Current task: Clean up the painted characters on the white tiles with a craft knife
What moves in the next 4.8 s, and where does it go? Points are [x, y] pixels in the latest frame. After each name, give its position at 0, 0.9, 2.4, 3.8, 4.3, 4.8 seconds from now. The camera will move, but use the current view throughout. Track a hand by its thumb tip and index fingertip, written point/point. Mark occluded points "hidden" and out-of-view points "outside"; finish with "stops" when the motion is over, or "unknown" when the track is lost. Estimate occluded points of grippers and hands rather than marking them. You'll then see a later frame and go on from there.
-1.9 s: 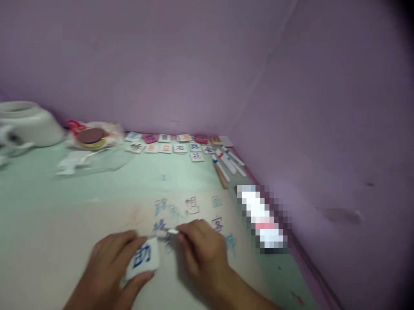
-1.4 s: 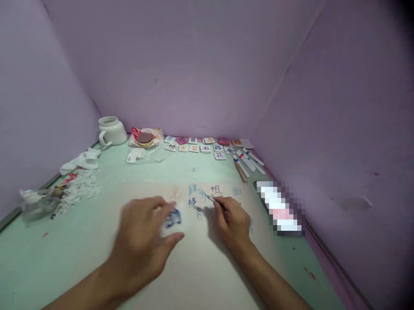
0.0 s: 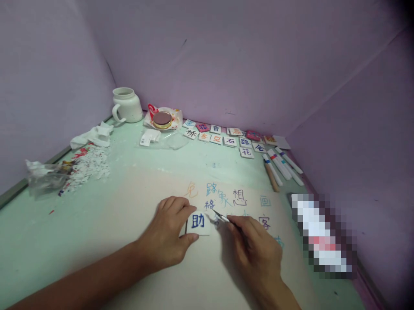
white tile with blue 助 character: [198, 222] [198, 222] [198, 220] [200, 227] [200, 229] [199, 233]
silver craft knife: [226, 220] [219, 236] [247, 233] [226, 235] [213, 249] [211, 247]
left hand: [191, 229]/[197, 211] [191, 229]/[201, 213] [195, 238]/[199, 211] [189, 233]/[205, 212] [194, 240]/[203, 220] [192, 244]/[204, 227]
right hand: [232, 224]/[227, 218] [225, 238]/[220, 236] [250, 222]/[242, 207] [239, 249]/[224, 231] [222, 254]/[214, 246] [221, 254]/[214, 248]

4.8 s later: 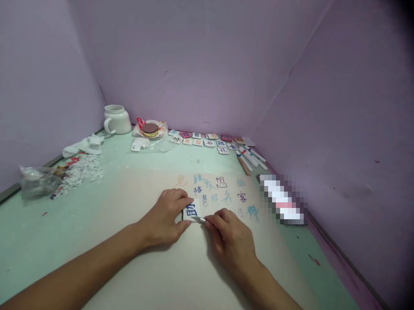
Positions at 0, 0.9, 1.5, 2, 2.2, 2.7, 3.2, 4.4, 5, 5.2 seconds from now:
silver craft knife: [202, 220] [208, 219] [208, 220] [207, 219] [206, 220] [207, 220] [207, 220] [212, 225] [204, 223] [211, 220]
right hand: [211, 221]/[205, 221] [215, 219]/[210, 222] [215, 219]/[213, 220] [211, 217]/[212, 220] [210, 217]/[212, 222] [211, 217]/[212, 222] [211, 218]/[213, 223] [212, 221]/[212, 229] [210, 219]/[210, 226] [213, 218]/[212, 222]

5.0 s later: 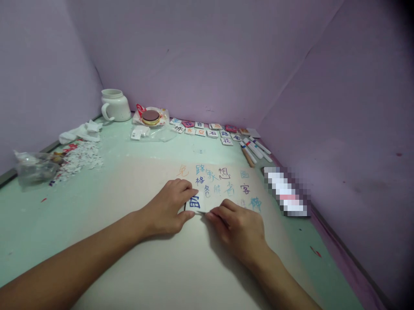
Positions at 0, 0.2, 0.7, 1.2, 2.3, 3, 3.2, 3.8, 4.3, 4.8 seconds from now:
silver craft knife: [206, 214] [213, 211] [211, 219] [221, 207] [209, 214] stops
left hand: [192, 212]/[200, 196] [190, 214]/[200, 196] [190, 217]/[199, 199] [183, 214]/[200, 192] [190, 216]/[197, 201] [191, 216]/[197, 203] [191, 216]/[198, 204] stops
right hand: [213, 210]/[212, 216] [216, 209]/[214, 213] [210, 214]/[209, 220] [219, 203]/[217, 207] [214, 216]/[212, 215] [214, 215]/[211, 216] stops

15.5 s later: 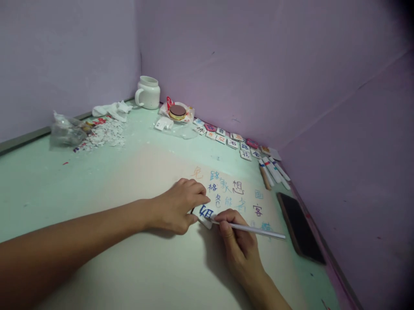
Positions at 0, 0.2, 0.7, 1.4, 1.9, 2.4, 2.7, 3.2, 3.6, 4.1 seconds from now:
right hand: [223, 221]/[214, 224] [223, 220]/[215, 224] [224, 220]/[218, 227] [223, 222]/[216, 229] [222, 222]/[215, 228] [228, 215]/[220, 215] [224, 217]/[221, 214] [223, 220]/[220, 213] [240, 223]/[235, 196] [256, 217]/[246, 197]

